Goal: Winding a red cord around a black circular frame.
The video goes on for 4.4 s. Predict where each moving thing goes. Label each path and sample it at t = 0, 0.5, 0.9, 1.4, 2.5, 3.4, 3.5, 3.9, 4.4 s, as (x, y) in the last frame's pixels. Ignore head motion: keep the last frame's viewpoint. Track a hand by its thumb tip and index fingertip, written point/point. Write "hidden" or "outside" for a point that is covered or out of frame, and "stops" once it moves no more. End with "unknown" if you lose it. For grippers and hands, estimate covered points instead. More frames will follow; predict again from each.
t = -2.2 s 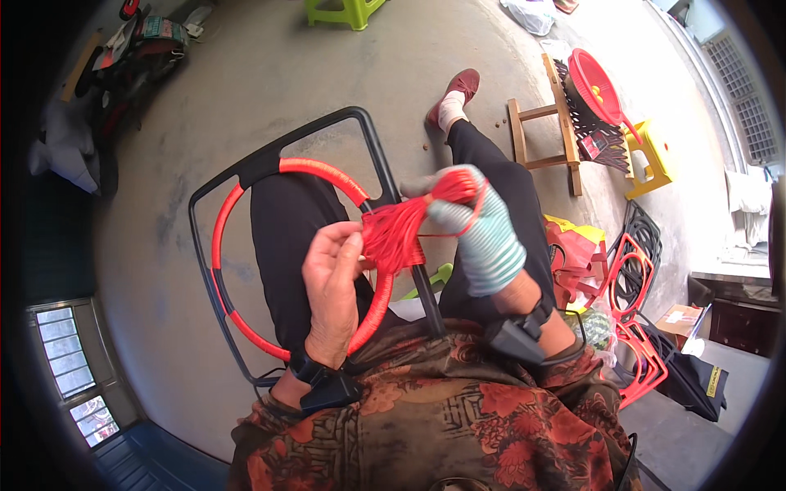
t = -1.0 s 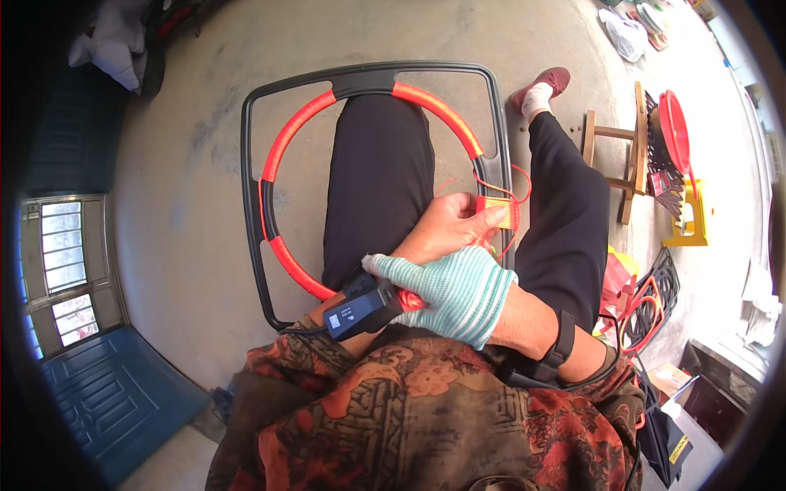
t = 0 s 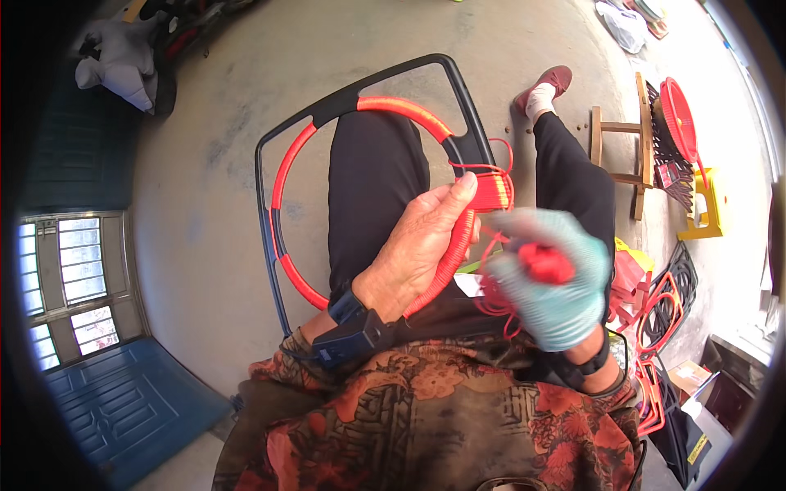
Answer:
black frame with red-wrapped ring: (378, 206) (375, 196) (372, 196) (381, 200) (393, 197) (384, 196) stops
bundle of red cord: (528, 273) (533, 272) (555, 246) (542, 252) (587, 176) (425, 171) (424, 170) (569, 204) (629, 237)
left hand: (470, 170)/(491, 196) (462, 211)/(469, 207) (451, 215)/(456, 198) (467, 234)/(468, 221) (434, 186)/(466, 195) (440, 212)/(458, 216) (442, 210)/(461, 214) (463, 217)/(473, 209) (470, 220)/(474, 198)
right hand: (497, 259)/(509, 214) (533, 215)/(522, 189) (580, 195)/(561, 211) (593, 180)/(584, 212) (570, 173)/(592, 156) (488, 225)/(481, 218) (480, 228)/(472, 220) (631, 207)/(605, 191) (690, 187)/(654, 140)

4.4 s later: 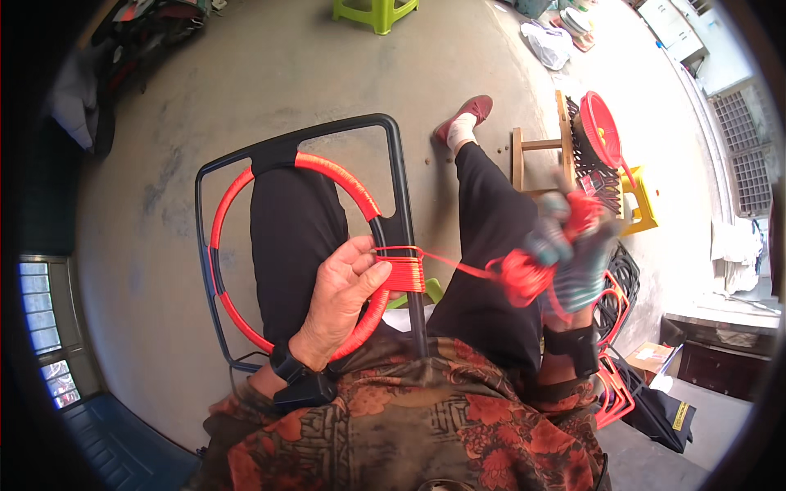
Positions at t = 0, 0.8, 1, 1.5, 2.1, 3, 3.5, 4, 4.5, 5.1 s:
bundle of red cord: (540, 260) (568, 238) (617, 251) (357, 248) (402, 232) (462, 253) (477, 255) (472, 233) (318, 206) (464, 210)
left hand: (387, 265)/(390, 243) (380, 251)/(384, 259) (379, 251)/(385, 258) (383, 260)/(384, 249) (343, 243)/(344, 231) (363, 246)/(369, 243) (353, 241)/(365, 244) (357, 248)/(362, 253) (337, 239)/(349, 222) (360, 245)/(377, 236)
right hand: (600, 205)/(561, 166) (606, 217)/(590, 210) (643, 243)/(627, 231) (404, 283)/(401, 235) (410, 238)/(413, 218) (470, 211)/(437, 207) (505, 211)/(491, 232) (459, 214)/(463, 214) (416, 223)/(415, 213) (493, 224)/(472, 209)

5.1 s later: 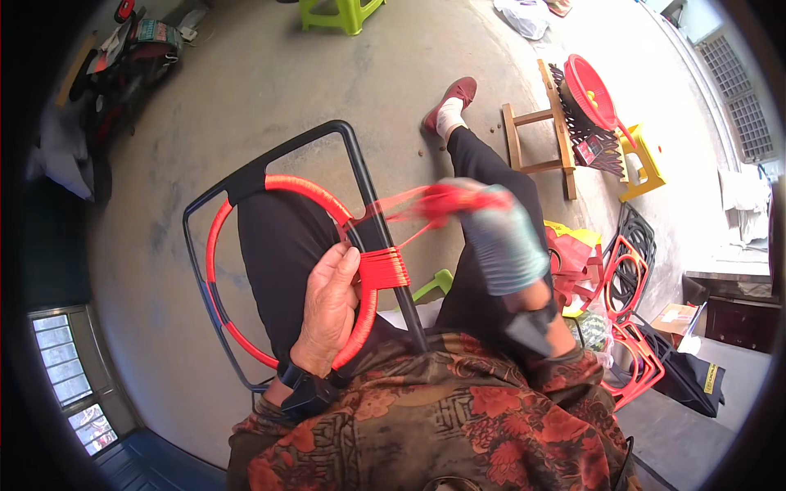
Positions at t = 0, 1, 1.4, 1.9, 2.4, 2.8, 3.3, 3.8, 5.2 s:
black frame with red-wrapped ring: (295, 265) (294, 266) (294, 269) (308, 253) (388, 245) (406, 252) (346, 251) (328, 255) (320, 246)
bundle of red cord: (452, 200) (462, 240) (451, 238) (438, 294) (633, 321) (641, 287) (536, 301) (371, 245) (494, 261)
left hand: (353, 252)/(369, 241) (369, 255)/(370, 248) (355, 248)/(363, 253) (325, 233)/(347, 240) (387, 239)/(404, 246) (415, 257)/(426, 258) (391, 235)/(420, 240) (386, 260)/(379, 250) (394, 249)/(401, 251)
right hand: (483, 210)/(461, 198) (443, 223)/(429, 229) (437, 219)/(426, 242) (433, 291)/(425, 291) (654, 299)/(632, 283) (674, 283)/(655, 268) (554, 308)/(546, 287) (436, 267)/(438, 205) (518, 204)/(503, 234)

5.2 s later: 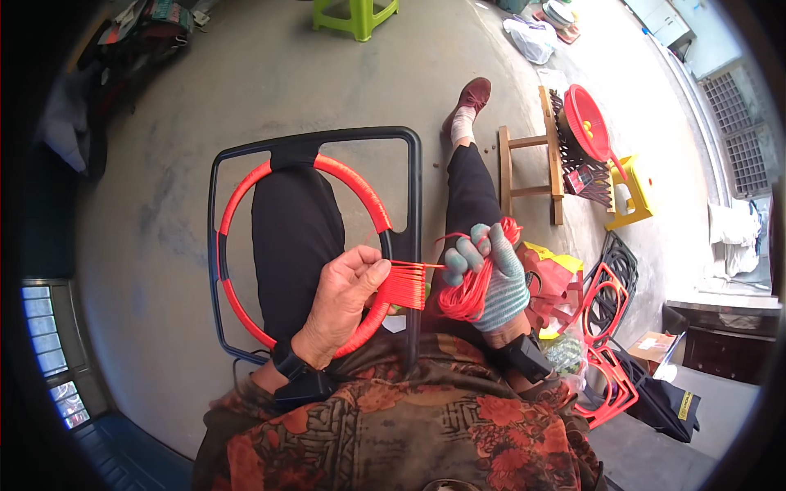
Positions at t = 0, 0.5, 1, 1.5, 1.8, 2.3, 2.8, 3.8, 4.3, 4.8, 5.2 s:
bundle of red cord: (474, 280) (439, 199) (355, 211) (613, 281) (451, 276) (491, 300) (578, 276) (452, 254) (520, 277) (453, 276) (464, 277)
left hand: (380, 261)/(387, 263) (367, 246)/(380, 241) (367, 253)/(370, 244) (377, 252)/(387, 241) (380, 260)/(385, 249) (371, 252)/(375, 257) (366, 250)/(376, 256) (354, 248)/(358, 250) (371, 251)/(381, 259) (366, 247)/(377, 256) (376, 252)/(382, 260)
right hand: (502, 227)/(485, 254) (453, 234)/(452, 200) (393, 262)/(387, 246) (623, 251)/(602, 233) (446, 254)/(436, 251) (519, 237)/(498, 251) (593, 264)/(587, 250) (495, 254)/(490, 238) (531, 237)/(523, 233) (486, 214)/(470, 237) (480, 218)/(463, 233)

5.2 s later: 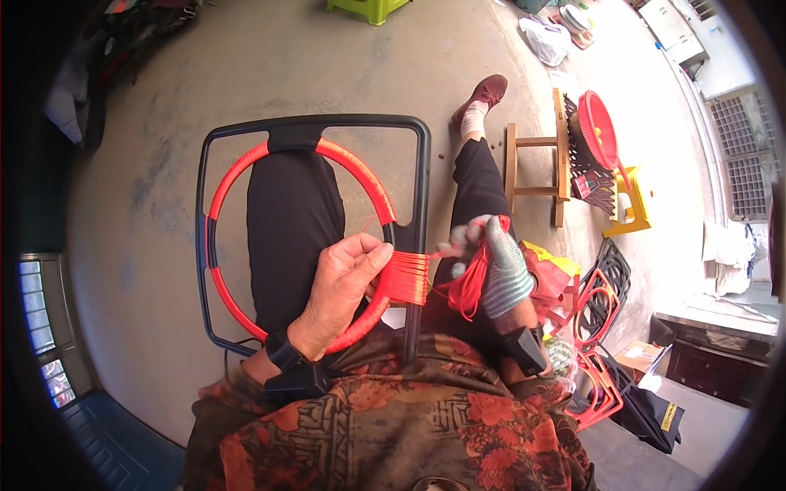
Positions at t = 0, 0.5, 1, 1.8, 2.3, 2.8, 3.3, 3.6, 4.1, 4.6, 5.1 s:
bundle of red cord: (472, 277) (389, 197) (353, 208) (484, 250) (565, 266) (424, 297) (346, 255) (414, 230) (506, 275) (355, 341) (358, 356)
left hand: (383, 248)/(389, 256) (335, 223)/(370, 222) (369, 244)/(375, 231) (382, 249)/(382, 242) (373, 239)/(380, 247) (376, 248)/(382, 245) (345, 243)/(334, 221) (348, 231)/(357, 227) (372, 232)/(386, 227) (368, 211)/(382, 210) (379, 218)/(392, 215)
right hand: (492, 218)/(473, 232) (382, 267)/(372, 225) (401, 255)/(398, 244) (463, 251)/(452, 223) (594, 227)/(581, 223) (428, 300)/(423, 257) (378, 254)/(362, 209) (430, 248)/(435, 222) (511, 262)/(516, 250) (341, 362)/(319, 323) (345, 378)/(333, 348)

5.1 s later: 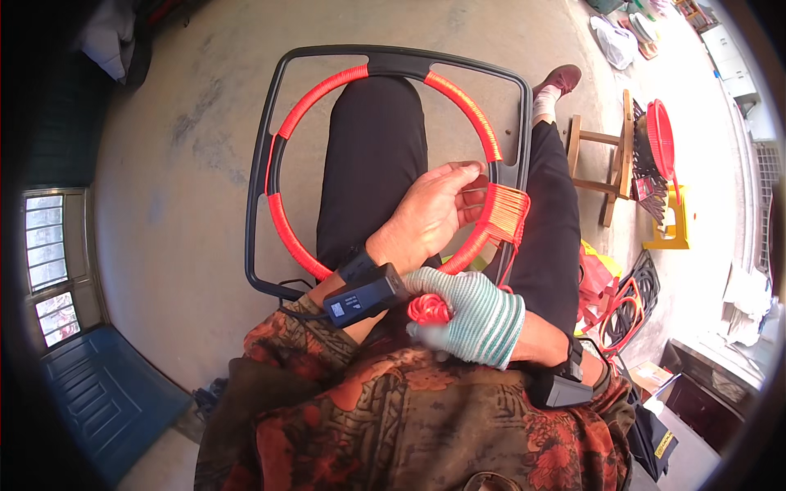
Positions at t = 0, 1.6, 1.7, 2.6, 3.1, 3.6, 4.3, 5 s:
black frame with red-wrapped ring: (384, 179) (364, 182) (365, 180) (368, 176) (371, 173) (372, 169) (375, 167) (375, 177)
bundle of red cord: (429, 309) (434, 292) (431, 291) (539, 253) (525, 213) (524, 207) (543, 213) (526, 208)
left hand: (469, 169)/(480, 169) (465, 159)/(460, 153) (464, 159)/(461, 155) (470, 197)/(478, 197) (482, 234)/(482, 217) (479, 222)/(478, 208) (475, 191)/(476, 196) (456, 173)/(461, 188)
right hand: (411, 331)/(401, 297) (421, 283)/(410, 268) (420, 283)/(409, 267) (524, 220)/(519, 192) (507, 210)/(503, 213) (527, 193)/(528, 178) (579, 172)/(571, 186) (499, 192)/(498, 207)

